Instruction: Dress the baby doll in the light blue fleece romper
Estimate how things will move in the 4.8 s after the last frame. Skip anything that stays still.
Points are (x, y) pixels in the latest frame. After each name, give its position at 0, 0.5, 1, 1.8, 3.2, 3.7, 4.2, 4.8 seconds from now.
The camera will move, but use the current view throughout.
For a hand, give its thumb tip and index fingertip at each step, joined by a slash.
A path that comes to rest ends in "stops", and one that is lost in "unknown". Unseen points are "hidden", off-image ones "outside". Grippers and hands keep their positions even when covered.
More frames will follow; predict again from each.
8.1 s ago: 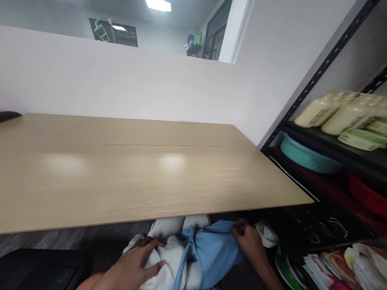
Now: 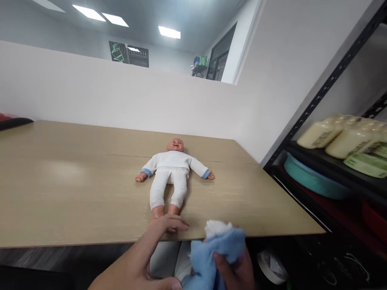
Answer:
light blue fleece romper: hidden (201, 239) (198, 216) (192, 230) (150, 238) (127, 244) (165, 238) (161, 233)
left hand: outside/(185, 233) (185, 230)/(190, 212) (183, 197)/(179, 200) (204, 194)/(205, 198) (155, 168)/(159, 164) (156, 174)/(159, 184) (140, 204)/(153, 202) (140, 209)/(156, 210)

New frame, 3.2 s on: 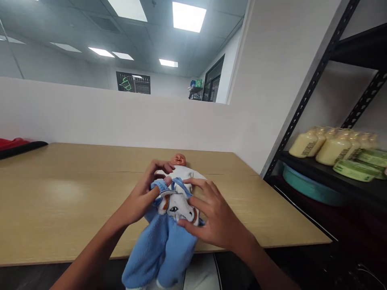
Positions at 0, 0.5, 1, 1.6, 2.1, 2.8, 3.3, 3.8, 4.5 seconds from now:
light blue fleece romper: (166, 234) (147, 242) (177, 240) (172, 237) (168, 250) (163, 246) (168, 242) (175, 219) (173, 199)
left hand: (169, 176)/(171, 174) (168, 183)/(169, 192) (154, 210)/(164, 210) (154, 215)/(166, 217) (157, 237)/(169, 233) (158, 242)/(160, 230) (157, 231)/(160, 222) (162, 204)/(165, 198) (156, 181)/(164, 188)
right hand: (182, 223)/(184, 208) (157, 252)/(154, 228) (169, 217)/(164, 208) (177, 226)/(166, 217) (171, 229)/(166, 232) (166, 236)/(158, 217) (173, 235)/(168, 217) (175, 207)/(172, 192) (182, 182)/(184, 193)

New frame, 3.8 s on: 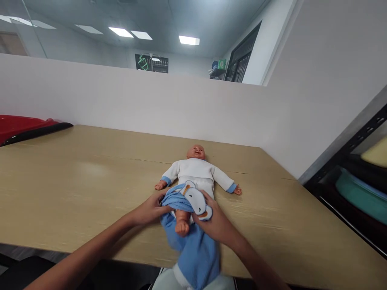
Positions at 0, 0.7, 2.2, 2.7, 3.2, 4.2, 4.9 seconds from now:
light blue fleece romper: (192, 230) (190, 203) (202, 217) (205, 220) (212, 234) (211, 220) (207, 214)
left hand: (177, 209)/(180, 199) (171, 178)/(180, 186) (204, 210)/(209, 210) unknown
right hand: (192, 215)/(189, 194) (202, 184)/(203, 195) (211, 228)/(202, 217) (206, 233)/(203, 218) (217, 249)/(222, 229) (217, 233)/(219, 215) (209, 226)/(215, 212)

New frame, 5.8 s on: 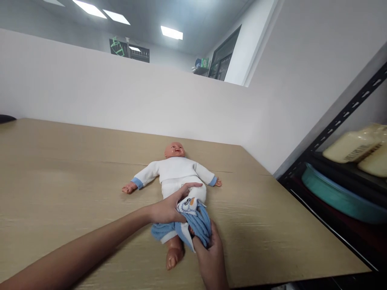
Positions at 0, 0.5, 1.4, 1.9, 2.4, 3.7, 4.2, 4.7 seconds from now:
baby doll in white clothes: (178, 179) (179, 179) (181, 172) (181, 172) (181, 172) (182, 170) (184, 173) (181, 175)
light blue fleece romper: (192, 221) (189, 216) (185, 206) (182, 197) (176, 189) (181, 188) (184, 191) (180, 193)
left hand: (188, 225)/(201, 185) (189, 229)/(200, 186) (191, 192)/(183, 189) unknown
right hand: (196, 236)/(198, 218) (202, 228)/(203, 202) (200, 190)/(194, 185) (194, 174)/(191, 174) (190, 172)/(190, 171) unknown

